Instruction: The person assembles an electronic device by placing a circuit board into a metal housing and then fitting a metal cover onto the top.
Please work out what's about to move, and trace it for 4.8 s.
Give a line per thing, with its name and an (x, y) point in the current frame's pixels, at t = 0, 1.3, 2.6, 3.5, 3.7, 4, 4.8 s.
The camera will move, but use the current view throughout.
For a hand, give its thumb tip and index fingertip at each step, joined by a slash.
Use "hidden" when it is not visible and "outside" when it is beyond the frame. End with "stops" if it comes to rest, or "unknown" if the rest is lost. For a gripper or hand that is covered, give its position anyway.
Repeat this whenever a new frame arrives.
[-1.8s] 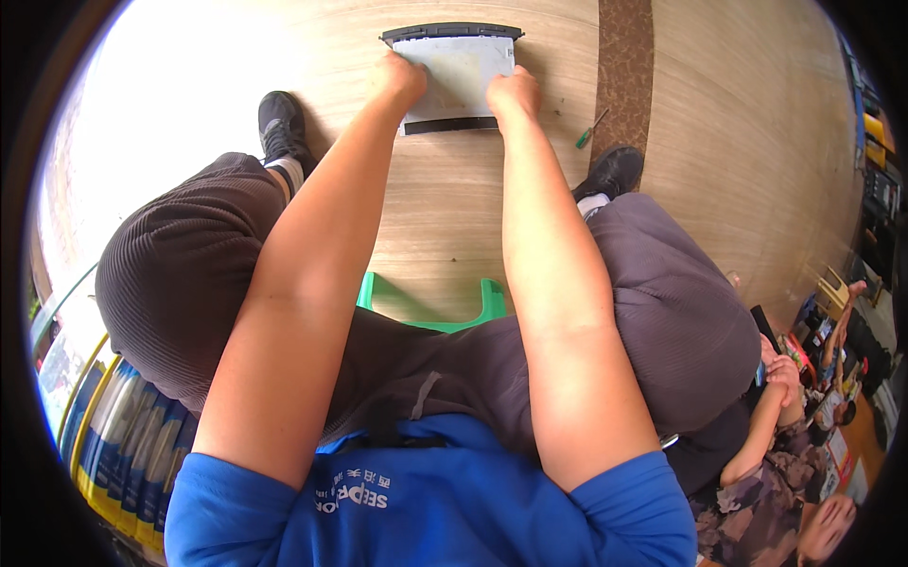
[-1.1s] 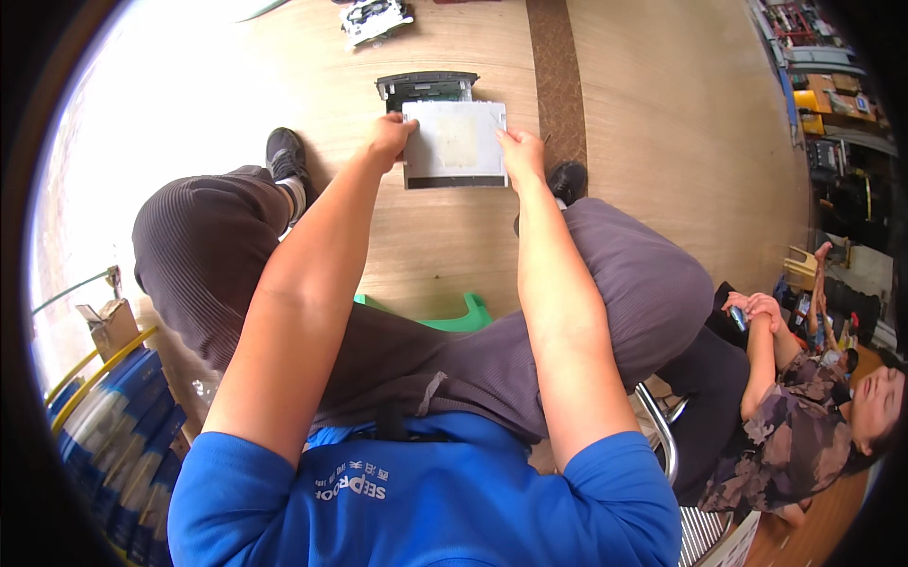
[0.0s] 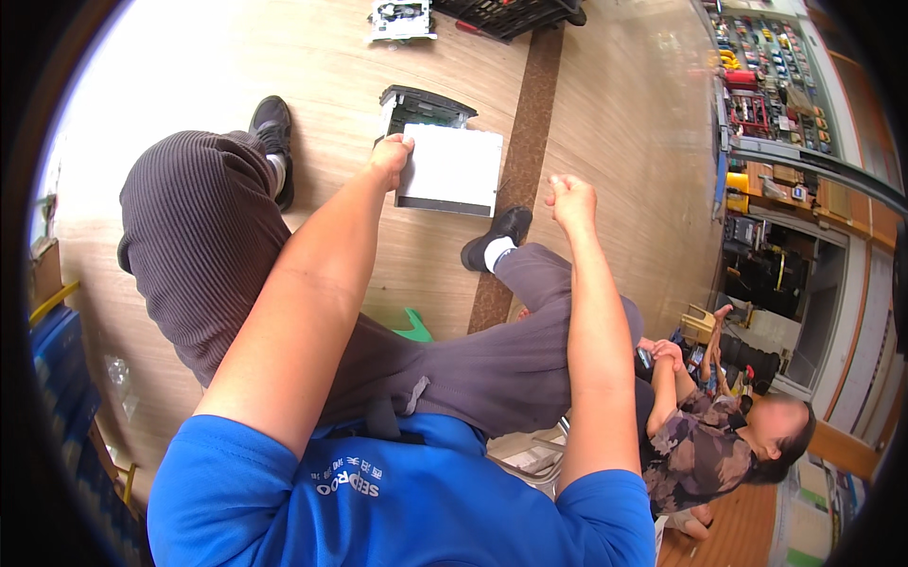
flat silver metal cover: (450, 167) (430, 136) stops
left hand: (415, 137)/(419, 139) (404, 129)/(385, 109) (399, 125)/(384, 107) (399, 125)/(386, 107) (398, 126)/(386, 106) (399, 126)/(386, 106) (391, 129)/(385, 108)
right hand: (549, 187)/(550, 177) (443, 182)/(461, 164) stops

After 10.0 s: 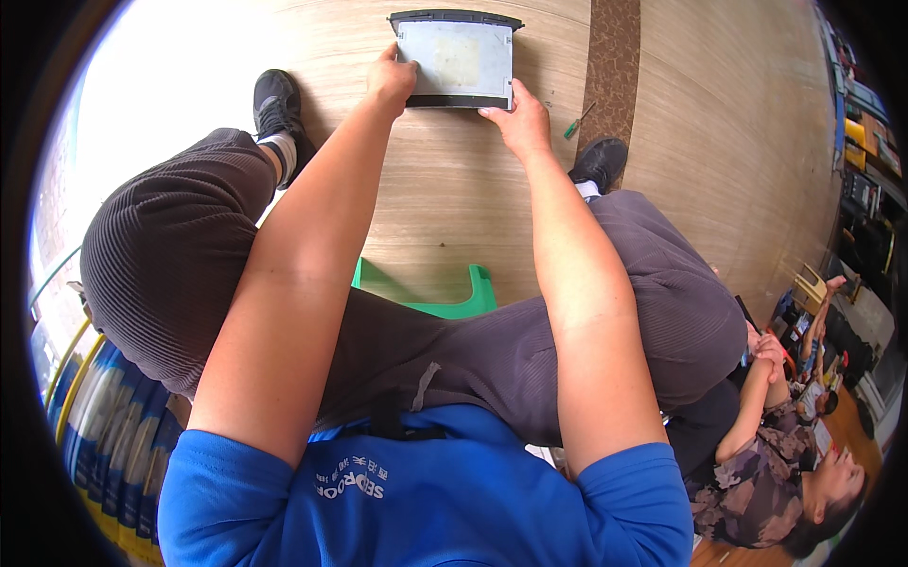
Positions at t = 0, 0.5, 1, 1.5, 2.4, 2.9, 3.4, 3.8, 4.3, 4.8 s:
flat silver metal cover: (454, 61) (456, 62) (452, 62) (454, 62) (440, 120) (436, 126) (430, 130) (431, 126) (439, 124) (440, 124)
car stereo housing with black faceplate: (455, 17) (455, 17) (455, 17) (456, 19) (437, 162) (435, 171) (434, 172) (436, 166) (445, 161) (446, 163)
left hand: (416, 62)/(400, 44) (417, 68)/(399, 46) (422, 70)/(397, 46) (416, 72)/(408, 57) (388, 111)/(381, 112) (386, 128)/(375, 126) (417, 149)/(374, 129) (424, 148)/(382, 130) (436, 145)/(391, 125) (417, 134)/(392, 128)
right hand: (482, 112)/(503, 89) (483, 108)/(506, 89) (481, 113)/(508, 82) (482, 110)/(507, 76) (466, 160)/(480, 167) (469, 160)/(487, 148) (489, 150)/(486, 135) (499, 140)/(494, 128) (504, 141)/(504, 125) (507, 142)/(510, 124)

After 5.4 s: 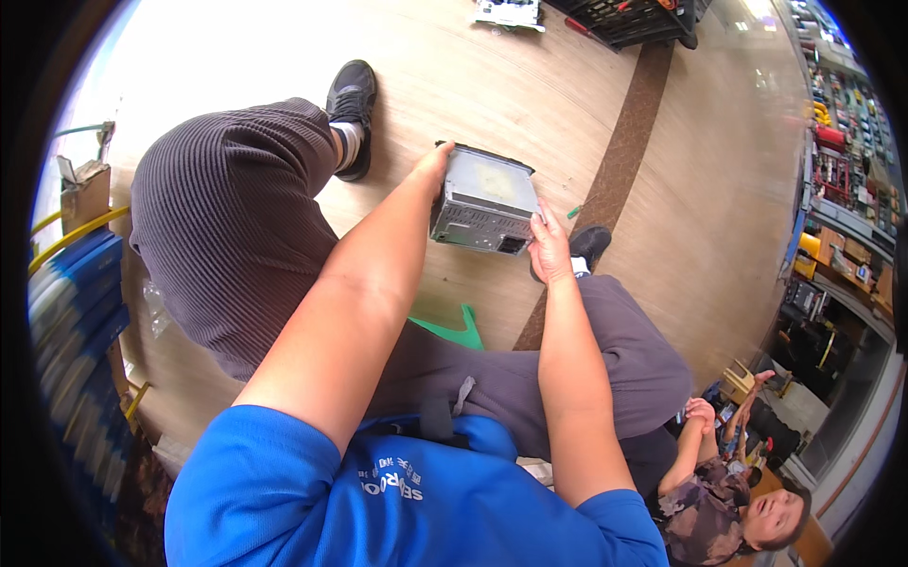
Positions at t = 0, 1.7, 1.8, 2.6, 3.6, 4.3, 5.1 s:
flat silver metal cover: (491, 181) (483, 174) (485, 174) (489, 174) (474, 188) (477, 192) (484, 166)
car stereo housing with black faceplate: (484, 213) (476, 208) (478, 208) (481, 206) (467, 225) (472, 229) (478, 202)
left hand: (458, 142)/(459, 164) (444, 142)/(439, 146) (444, 142)/(439, 146) (450, 143)/(446, 140) (443, 160)/(435, 153) (436, 159)/(423, 153) (440, 135)/(451, 146)
right hand: (531, 214)/(535, 199) (529, 203)/(528, 189) (529, 203)/(528, 190) (529, 206)/(530, 192) (514, 204)/(519, 190) (525, 201)/(526, 193) (538, 170)/(526, 172)

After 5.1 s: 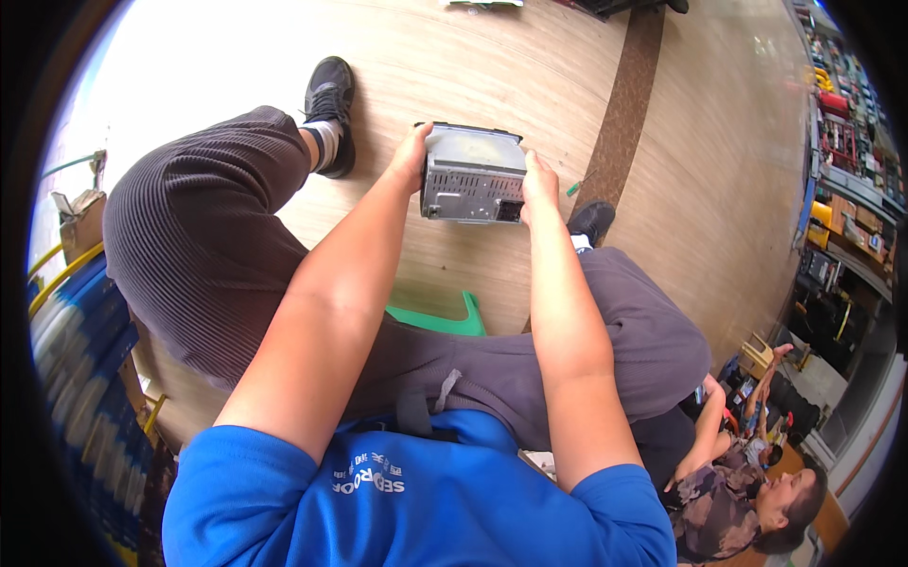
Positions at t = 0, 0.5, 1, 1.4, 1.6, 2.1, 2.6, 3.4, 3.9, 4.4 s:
flat silver metal cover: (475, 149) (487, 139) (492, 133) (493, 132) (490, 132) (490, 134) (493, 125) (479, 127) (473, 132) hidden
car stereo housing with black faceplate: (472, 186) (475, 168) (481, 162) (483, 161) (479, 162) (480, 164) (482, 154) (468, 159) (467, 164) (485, 164)
left hand: (426, 121)/(440, 132) (454, 111)/(439, 108) (459, 104)/(451, 102) (455, 101)/(441, 103) (451, 101)/(439, 105) (450, 106)/(448, 115) (443, 102)/(433, 99) (423, 104)/(427, 112) (424, 112)/(422, 113) (444, 115)/(439, 114)
right hand: (532, 148)/(520, 151) (535, 144)/(511, 152) (533, 147)/(515, 147) (535, 146)/(514, 150) (529, 145)/(515, 153) (524, 145)/(512, 154) (544, 160)/(525, 157) (552, 166)/(555, 163) (550, 175)/(551, 175) (545, 150)/(543, 154)

